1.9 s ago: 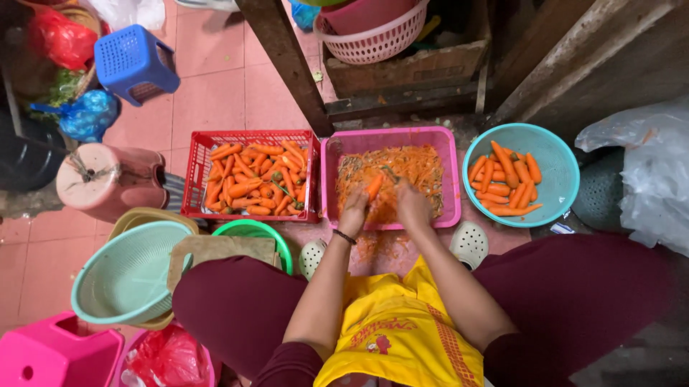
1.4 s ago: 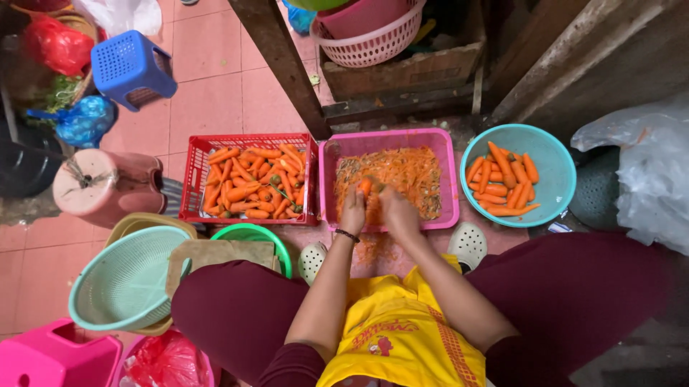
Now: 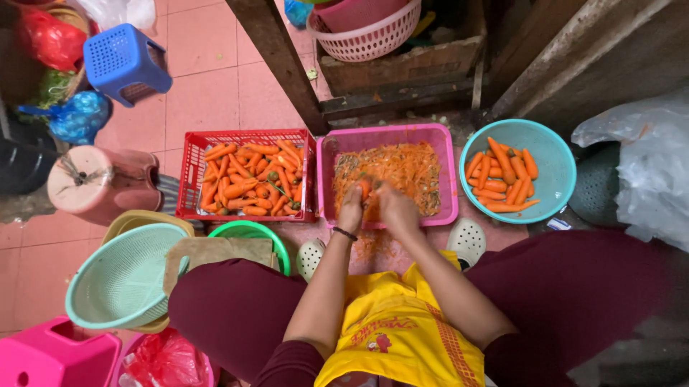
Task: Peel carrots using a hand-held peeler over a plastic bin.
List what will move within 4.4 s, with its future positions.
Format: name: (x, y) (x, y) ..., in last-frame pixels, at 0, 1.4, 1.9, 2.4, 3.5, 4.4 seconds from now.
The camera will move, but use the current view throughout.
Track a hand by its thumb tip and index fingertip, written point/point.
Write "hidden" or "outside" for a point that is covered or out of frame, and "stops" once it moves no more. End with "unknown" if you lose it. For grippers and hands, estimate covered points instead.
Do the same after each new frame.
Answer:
green-handled peeler: (374, 184) (382, 178) (393, 173) (379, 178) (377, 177) (390, 189)
short thick carrot: (364, 189) (364, 182) (371, 186) (365, 182) (360, 183) (379, 200)
left hand: (358, 182)/(363, 177) (358, 179)/(353, 175) (369, 184)/(365, 182) (368, 184)/(360, 182) (348, 184)/(357, 182) (354, 182)/(364, 195)
right hand: (379, 192)/(385, 201) (385, 189)/(387, 193) (397, 182)/(399, 189) (385, 188)/(385, 193) (383, 190)/(384, 186) (377, 194)/(388, 178)

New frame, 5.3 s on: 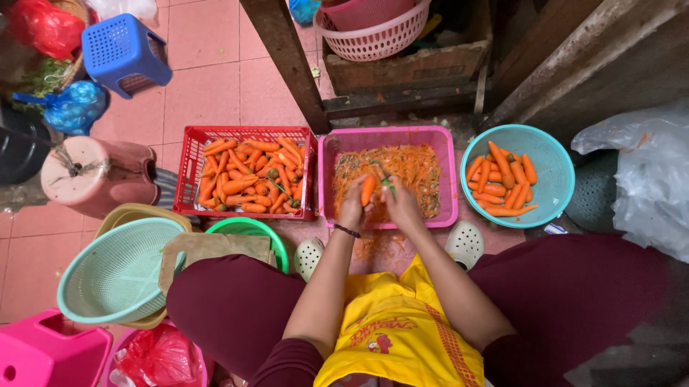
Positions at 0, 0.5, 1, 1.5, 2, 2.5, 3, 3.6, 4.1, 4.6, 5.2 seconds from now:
green-handled peeler: (385, 181) (388, 178) (378, 186) (362, 193) (393, 177) (361, 194) (364, 191) (384, 179) (369, 189) (370, 187) (404, 176)
short thick carrot: (368, 189) (368, 189) (360, 189) (358, 185) (379, 198) (354, 186) (358, 184) (367, 188) (357, 193) (363, 190) (387, 194)
left hand: (359, 183)/(367, 173) (358, 182)/(367, 178) (352, 184)/(357, 185) (346, 187)/(358, 187) (384, 190)/(390, 193) (344, 181)/(351, 177) (351, 179)/(359, 183) (353, 186)/(362, 190) (348, 186)/(353, 192) (349, 188)/(357, 184) (380, 190)/(389, 189)
right hand: (384, 188)/(385, 180) (390, 188)/(393, 179) (381, 196)/(384, 188) (370, 204)/(371, 196) (385, 180)/(387, 180) (368, 205)/(370, 199) (377, 200)/(379, 191) (390, 191)/(390, 182) (373, 200)/(376, 196) (378, 199)/(381, 193) (390, 179)/(399, 177)

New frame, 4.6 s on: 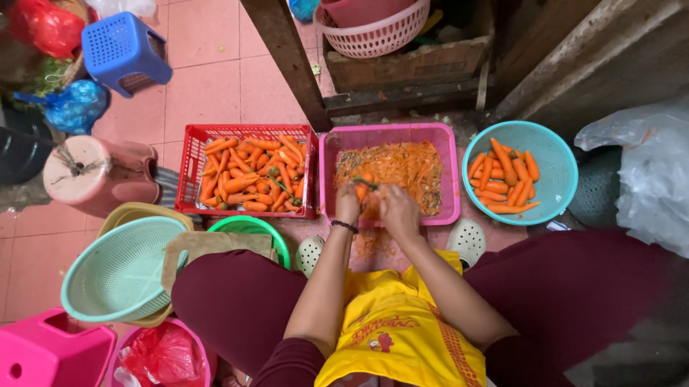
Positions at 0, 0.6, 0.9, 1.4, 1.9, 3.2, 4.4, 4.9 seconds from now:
green-handled peeler: (369, 185) (403, 173) (369, 185) (379, 177) (387, 167) (400, 168) (403, 178) (377, 188)
short thick carrot: (363, 187) (386, 191) (366, 177) (369, 180) (377, 183) (383, 182) (387, 182) (376, 180)
left hand: (349, 185)/(357, 182) (379, 188)/(388, 186) (368, 193)/(359, 183) (362, 178)/(369, 173) (366, 181)/(375, 182) (374, 181)/(380, 186) (378, 186)/(384, 185) (366, 187)/(375, 190)
right hand: (378, 197)/(380, 190) (389, 176)/(398, 174) (378, 196)/(378, 189) (389, 191)/(390, 183) (397, 184)/(397, 173) (389, 167)/(395, 166) (409, 188)/(412, 186) (385, 198)/(390, 194)

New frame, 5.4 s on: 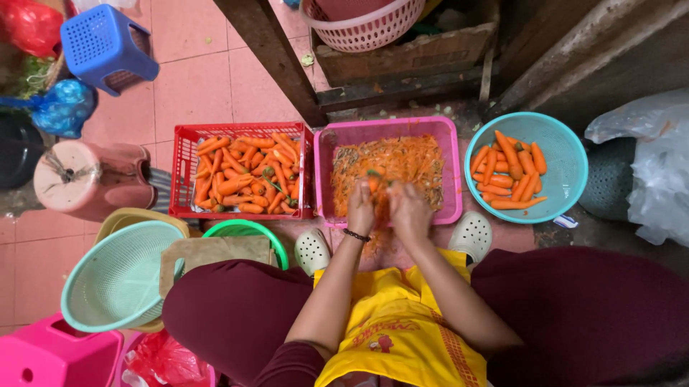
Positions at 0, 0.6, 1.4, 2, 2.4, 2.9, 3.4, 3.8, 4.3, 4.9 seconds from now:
green-handled peeler: (383, 181) (406, 166) (372, 191) (390, 174) (377, 197) (374, 184) (383, 180) (404, 178) (394, 173) (399, 173)
short thick carrot: (372, 185) (384, 185) (367, 180) (377, 187) (363, 180) (369, 183) (369, 189) (390, 197) (383, 189) (382, 188)
left hand: (365, 182)/(371, 176) (372, 186)/(381, 185) (361, 182)/(363, 177) (365, 183)/(376, 178) (354, 175)/(361, 181) (359, 175)/(371, 172) (355, 179)/(364, 175) (389, 188)/(397, 192) (371, 183)/(383, 176) (368, 182)/(381, 180)
right hand: (388, 192)/(394, 189) (408, 177)/(412, 177) (383, 205)/(382, 193) (397, 190)/(400, 179) (379, 199)/(384, 199) (384, 196)/(387, 188) (391, 193)/(394, 186) (391, 180)/(398, 181) (405, 186)/(405, 180) (404, 188)/(404, 186)

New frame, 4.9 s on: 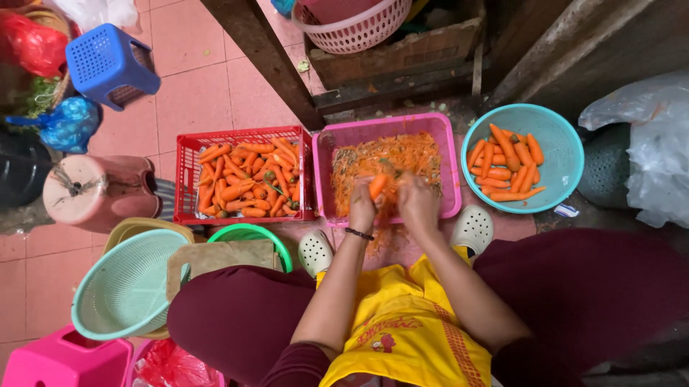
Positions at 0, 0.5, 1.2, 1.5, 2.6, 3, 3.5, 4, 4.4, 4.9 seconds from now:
green-handled peeler: (393, 171) (367, 189) (393, 173) (399, 168) (399, 184) (490, 160) (403, 194) (387, 193) (407, 174) (400, 178)
short thick carrot: (377, 186) (361, 186) (375, 189) (390, 191) (383, 197) (475, 144) (488, 177) stops
slender carrot: hidden hidden (393, 200) (393, 200) (393, 200) (393, 200) (393, 200) (379, 204) (386, 194) (387, 196)
left hand: (363, 181)/(375, 178) (349, 183)/(358, 184) (364, 187)/(374, 193) (386, 187)/(399, 198) (398, 202)/(392, 198) (362, 196)/(357, 194) (362, 200)/(360, 193) (376, 193)/(378, 196) (377, 196)/(386, 189) (383, 195)/(388, 198)
right hand: (398, 186)/(398, 183) (378, 200)/(380, 198) (397, 183)/(401, 179) (400, 174)/(402, 191) (388, 189)/(396, 199) (475, 152)/(473, 161) (407, 211)/(411, 200) (373, 208)/(381, 202) (400, 175)/(400, 182) (387, 179)/(400, 187)

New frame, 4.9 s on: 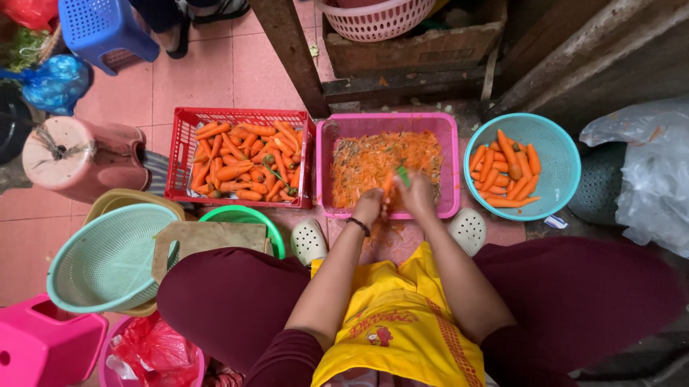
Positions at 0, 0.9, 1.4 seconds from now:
left hand: (383, 190)/(387, 194) (381, 190)/(385, 185) (377, 188)/(375, 184)
right hand: (390, 174)/(401, 183) (414, 177)/(419, 185) (401, 182)/(406, 184)

